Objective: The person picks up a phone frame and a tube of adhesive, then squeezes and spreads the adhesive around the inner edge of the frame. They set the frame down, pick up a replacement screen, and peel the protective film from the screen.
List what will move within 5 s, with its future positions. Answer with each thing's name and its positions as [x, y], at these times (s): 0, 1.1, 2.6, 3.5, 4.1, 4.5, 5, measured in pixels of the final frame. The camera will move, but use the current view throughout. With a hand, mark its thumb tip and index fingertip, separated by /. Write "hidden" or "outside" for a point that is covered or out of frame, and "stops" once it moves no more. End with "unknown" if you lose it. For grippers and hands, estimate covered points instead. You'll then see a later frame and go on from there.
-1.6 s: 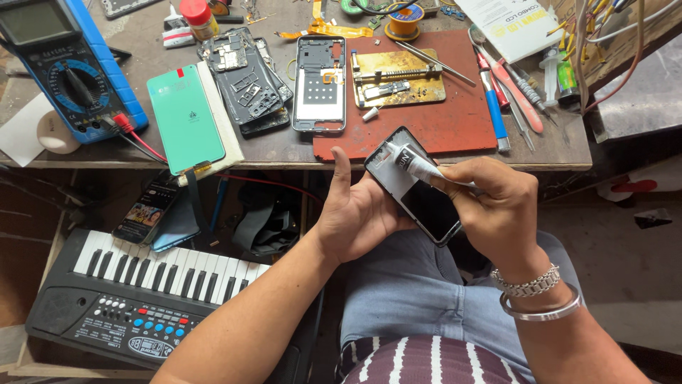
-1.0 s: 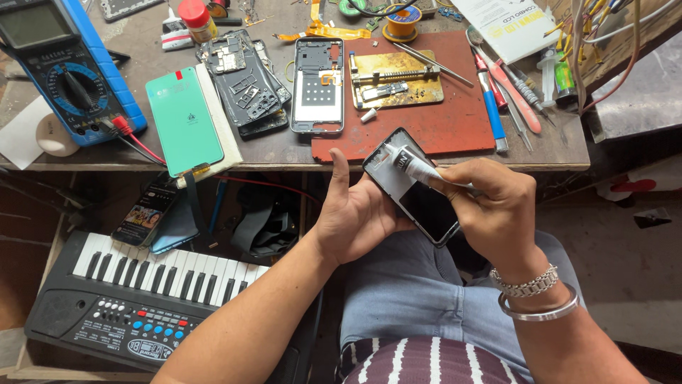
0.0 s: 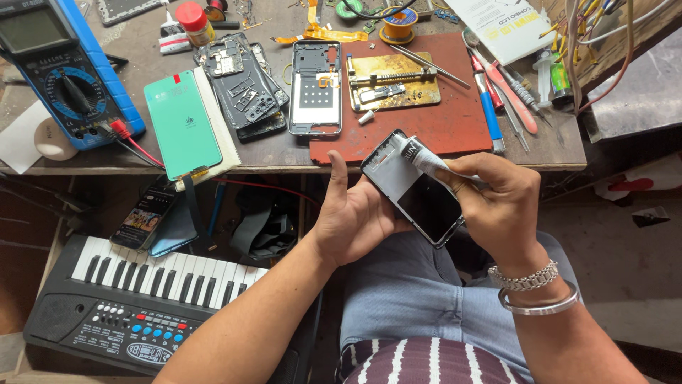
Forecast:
black and grey phone frame: [413, 189] [414, 189] [417, 184] [427, 176] [412, 171] stops
white and black adhesive tube: [433, 164] [434, 163] [542, 164] [532, 147] [500, 159] [473, 155] [470, 155]
left hand: [326, 153]/[412, 153] [327, 153]/[414, 154] [308, 152]/[414, 147] [311, 149]/[392, 158] [311, 148]/[406, 145] stops
right hand: [447, 175]/[448, 166] [443, 172]/[446, 165] [553, 176]/[535, 163] [545, 155]/[533, 149] [503, 165]/[518, 161] [478, 164]/[491, 161] [478, 162]/[487, 159]

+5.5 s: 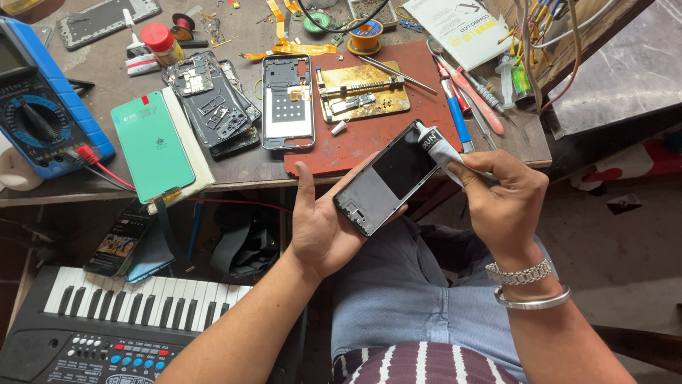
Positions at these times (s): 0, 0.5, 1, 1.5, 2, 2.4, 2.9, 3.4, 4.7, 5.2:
white and black adhesive tube: [447, 155] [442, 158] [440, 161] [435, 163] [431, 167] [432, 167] [428, 170] [427, 173] [420, 179] [418, 181]
right hand: [454, 164]/[461, 160] [452, 169]/[457, 162] [452, 171]/[455, 164] [451, 174]/[454, 167] [449, 176]/[450, 170] [449, 179]/[450, 172] [447, 183]/[447, 174] [446, 185]/[445, 178] [443, 192]/[440, 185] [440, 193]/[438, 186]

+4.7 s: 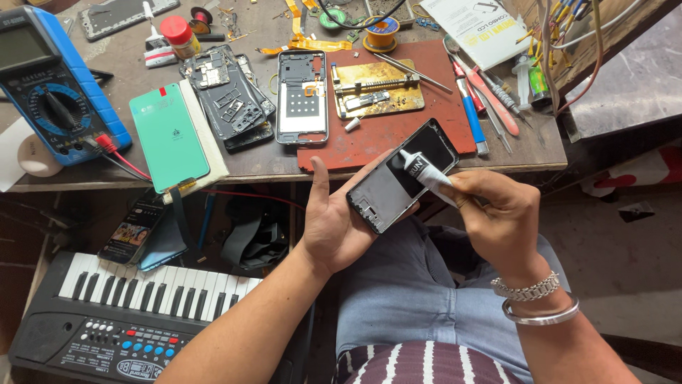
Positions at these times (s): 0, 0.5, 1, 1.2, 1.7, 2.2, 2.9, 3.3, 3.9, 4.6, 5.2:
white and black adhesive tube: [432, 178] [429, 180] [426, 184] [422, 186] [422, 188] [422, 188] [418, 193] [414, 194] [414, 194] [412, 197] [411, 200]
right hand: [454, 192]/[451, 184] [451, 193]/[449, 186] [447, 197]/[446, 191] [447, 198]/[444, 193] [446, 201]/[442, 194] [445, 201]/[441, 196] [442, 206]/[437, 200] [440, 206]/[435, 201] [439, 208]/[433, 202] stops

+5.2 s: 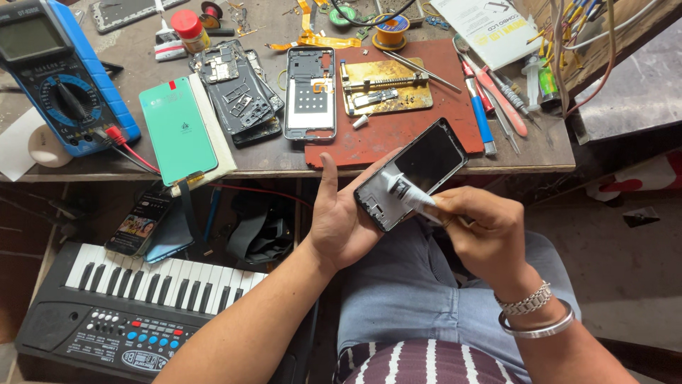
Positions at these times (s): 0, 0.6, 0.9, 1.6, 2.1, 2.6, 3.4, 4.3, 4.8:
black and grey phone frame: [410, 175] [411, 174] [411, 174] [410, 174] [410, 175] [411, 174] [411, 174] [412, 173] [403, 163]
white and black adhesive tube: [417, 198] [408, 205] [409, 206] [406, 208] [403, 210] [398, 212] [397, 214] [395, 221] [538, 191]
left hand: [318, 153]/[404, 151] [320, 154]/[401, 152] [320, 154]/[401, 152] [321, 153]/[403, 151] [320, 153]/[404, 151] [320, 152]/[403, 151] [320, 152]/[403, 151] [318, 153]/[403, 151] [298, 151]/[398, 146]
right hand: [441, 210]/[436, 205] [436, 216]/[431, 210] [434, 217]/[429, 211] [430, 219]/[425, 213] [429, 222]/[423, 215] [427, 223]/[420, 218] [424, 226]/[418, 220] [423, 232]/[418, 226] [549, 205]/[533, 197]

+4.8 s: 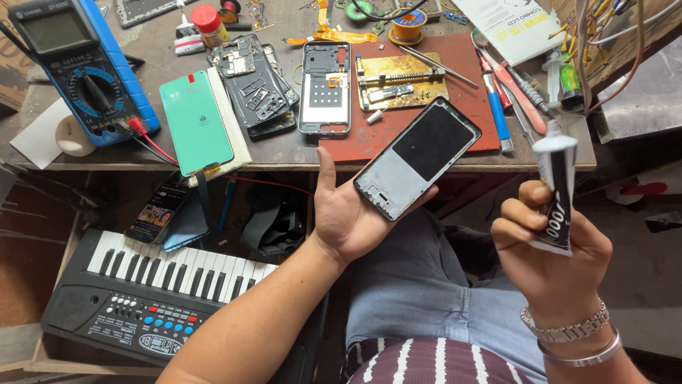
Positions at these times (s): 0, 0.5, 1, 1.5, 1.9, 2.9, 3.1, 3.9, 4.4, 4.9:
black and grey phone frame: [417, 159] [420, 162] [405, 147] [403, 91] [402, 93] [397, 85] stops
white and black adhesive tube: [555, 190] [541, 188] [549, 179] [520, 182] [518, 189] [511, 195] [494, 197] [417, 205] [423, 205] [433, 214]
left hand: [311, 145]/[412, 142] [319, 149]/[411, 143] [320, 150]/[380, 128] [370, 109]/[349, 73] [381, 101]/[361, 69] [337, 64]/[305, 38] [392, 148]/[372, 110] [411, 205]/[431, 185] [441, 217]/[438, 196] [456, 230]/[447, 212]
right hand: [567, 205]/[550, 196] [559, 195]/[543, 193] [583, 176]/[551, 170] [549, 173]/[519, 176] [546, 179]/[519, 182] [536, 187]/[509, 185] [510, 208]/[490, 180] [475, 207]/[475, 192] [470, 197]/[470, 188] [358, 137]/[361, 132]

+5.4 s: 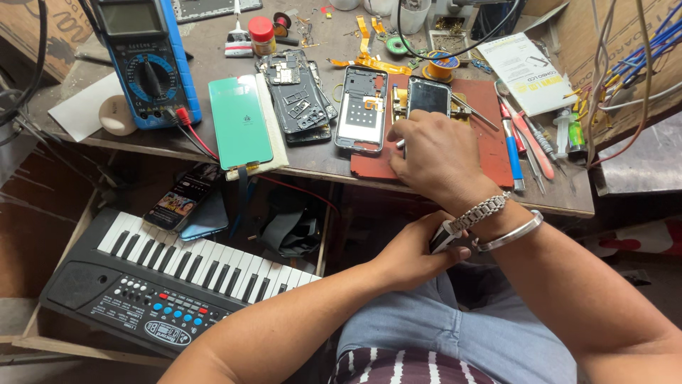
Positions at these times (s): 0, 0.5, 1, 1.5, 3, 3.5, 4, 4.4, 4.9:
white and black adhesive tube: [444, 237] [444, 237] [444, 236] [436, 233] [432, 238] stops
small white tube cap: [401, 144] [403, 142] [403, 132] [499, 154] [460, 202] [460, 203] [463, 205] [453, 209] [454, 209]
left hand: [465, 253]/[460, 234] [466, 254]/[459, 234] [467, 253]/[461, 234] [471, 261]/[445, 241] [465, 267]/[448, 242] [462, 261]/[448, 243] [463, 258]/[441, 243] [460, 255]/[448, 238] [458, 256]/[442, 243]
right hand: [395, 153]/[396, 142] [402, 150]/[398, 146] [391, 136]/[396, 134] [512, 147]/[506, 141] [468, 209]/[468, 192] [469, 210]/[466, 192] [465, 213]/[470, 196] [460, 216]/[459, 197] [459, 215]/[460, 200]

